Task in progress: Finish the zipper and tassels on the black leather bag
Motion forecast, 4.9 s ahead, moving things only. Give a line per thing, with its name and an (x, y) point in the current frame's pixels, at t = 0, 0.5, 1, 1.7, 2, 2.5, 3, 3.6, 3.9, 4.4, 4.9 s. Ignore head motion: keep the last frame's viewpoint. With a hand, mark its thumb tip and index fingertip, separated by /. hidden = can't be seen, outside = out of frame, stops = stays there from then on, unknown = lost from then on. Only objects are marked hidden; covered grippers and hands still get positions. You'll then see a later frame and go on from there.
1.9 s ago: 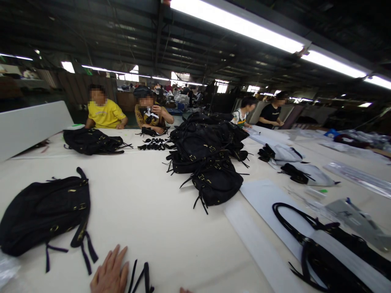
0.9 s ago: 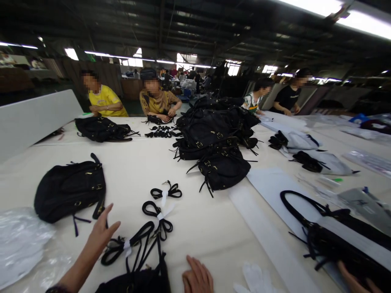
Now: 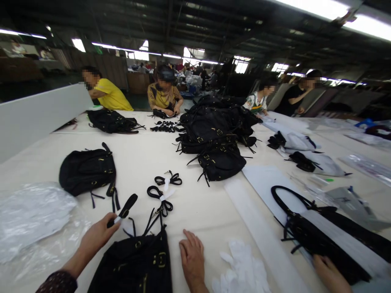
black leather bag with tassels and gold buckles: (134, 265) (134, 265) (134, 265) outside outside outside outside outside outside outside outside
bundled black strap with white paper wrap: (119, 217) outside outside outside outside outside outside outside outside outside outside
left hand: (121, 220)/(119, 221) outside outside outside/(124, 271) outside/(118, 264) outside/(135, 266) outside/(149, 277) (149, 273)/(154, 263) (155, 275)/(154, 264) stops
right hand: (183, 246)/(181, 244) (183, 284)/(180, 282) outside outside outside outside (159, 281)/(154, 283) (161, 266)/(157, 267) (161, 265)/(157, 265) (161, 267)/(157, 269) (160, 264)/(157, 264)

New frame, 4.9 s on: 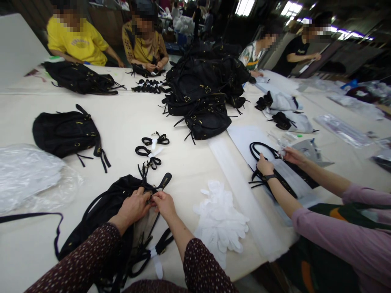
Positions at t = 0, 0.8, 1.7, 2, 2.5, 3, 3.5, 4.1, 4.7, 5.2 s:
black leather bag with tassels and gold buckles: (109, 223) (108, 223) (111, 224) (109, 223) (112, 230) (111, 230) (110, 230) (110, 230) (124, 194) (123, 195)
bundled black strap with white paper wrap: (153, 252) (152, 252) (154, 251) (155, 250) (156, 250) (157, 248) (158, 247) (157, 245) hidden hidden
left hand: (150, 202)/(150, 198) (147, 201)/(149, 200) (147, 201)/(147, 200) (142, 198)/(141, 201) (138, 197)/(137, 200) (138, 197)/(137, 200) (138, 198)/(137, 200) (136, 199)/(138, 198) (143, 203)/(146, 199) unknown
right hand: (154, 198)/(152, 198) (155, 201)/(152, 198) (153, 201)/(152, 203) (150, 204)/(148, 204) (146, 201)/(145, 203) (143, 201)/(144, 203) (142, 201)/(142, 200) (144, 202)/(141, 200) (144, 205)/(141, 201) unknown

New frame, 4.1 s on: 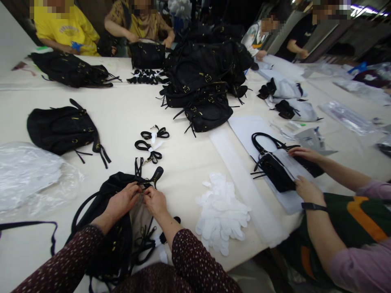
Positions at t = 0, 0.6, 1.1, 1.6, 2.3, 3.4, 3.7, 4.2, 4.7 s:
black leather bag with tassels and gold buckles: (114, 225) (126, 190) (124, 190) (123, 192) (104, 229) (105, 231) (106, 228) (106, 227) (100, 226)
bundled black strap with white paper wrap: (161, 238) hidden hidden hidden (157, 244) (168, 253) (159, 244) (161, 254) (148, 248)
left hand: (138, 194)/(140, 193) (145, 198)/(149, 194) unknown

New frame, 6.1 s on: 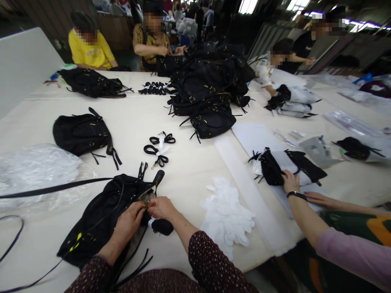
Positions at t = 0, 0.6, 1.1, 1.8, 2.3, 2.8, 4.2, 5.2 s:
bundled black strap with white paper wrap: (158, 225) (158, 219) (158, 219) (156, 215) stops
left hand: (142, 209)/(146, 206) (142, 206)/(144, 205) (147, 200)/(148, 201) (149, 198)/(149, 196) (150, 200)/(150, 198) (149, 201)/(151, 200) (148, 203)/(151, 207) (148, 206)/(151, 208)
right hand: (150, 211)/(147, 211) (154, 200)/(154, 201) (158, 205)/(154, 200) (154, 195)/(153, 193) (155, 194)/(154, 193) (154, 196)/(153, 196) (152, 201)/(149, 203) (152, 204)/(149, 206)

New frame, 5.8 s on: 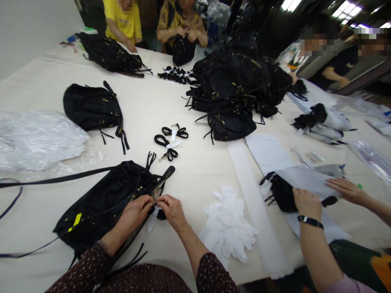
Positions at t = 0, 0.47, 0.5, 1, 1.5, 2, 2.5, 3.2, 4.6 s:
black leather bag with tassels and gold buckles: (106, 208) (105, 208) (105, 208) (105, 207) (105, 207) (106, 207) (106, 210) (111, 216) (134, 217)
bundled black strap with white paper wrap: (158, 213) (158, 213) (158, 213) (157, 213) (157, 214) (159, 214) (158, 216) (146, 224) hidden
left hand: (152, 202)/(154, 205) (152, 202)/(153, 206) (152, 202)/(153, 206) (152, 201)/(152, 206) (151, 201)/(151, 206) (150, 201)/(154, 199) (134, 216)/(139, 194) (109, 202)/(117, 191) (144, 224)/(158, 208)
right hand: (159, 202)/(155, 203) (158, 203)/(155, 204) (158, 203)/(154, 204) (158, 203)/(155, 204) (156, 203)/(154, 203) (163, 199)/(160, 198) (163, 223)/(161, 213) (147, 227)/(146, 214) (190, 185)/(181, 177)

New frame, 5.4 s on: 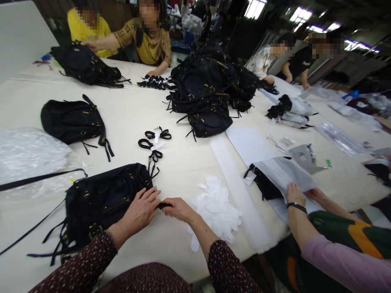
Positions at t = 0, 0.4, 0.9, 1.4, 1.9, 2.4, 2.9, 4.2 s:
black leather bag with tassels and gold buckles: (107, 203) (108, 205) (108, 207) (108, 211) (113, 213) (111, 217) (113, 216) (114, 207)
left hand: (157, 208)/(163, 201) (153, 218)/(151, 220) (160, 217)/(163, 221) (145, 230)/(145, 244) (135, 242)/(134, 250) (139, 248)/(141, 270) (139, 253)/(139, 266) (49, 264)/(48, 271)
right hand: (165, 210)/(160, 208) (162, 209)/(161, 209) (162, 216)/(161, 218) (161, 224)/(161, 226) (168, 225)/(167, 228) (141, 242)/(154, 237) (146, 247)/(154, 237) (157, 215)/(151, 212)

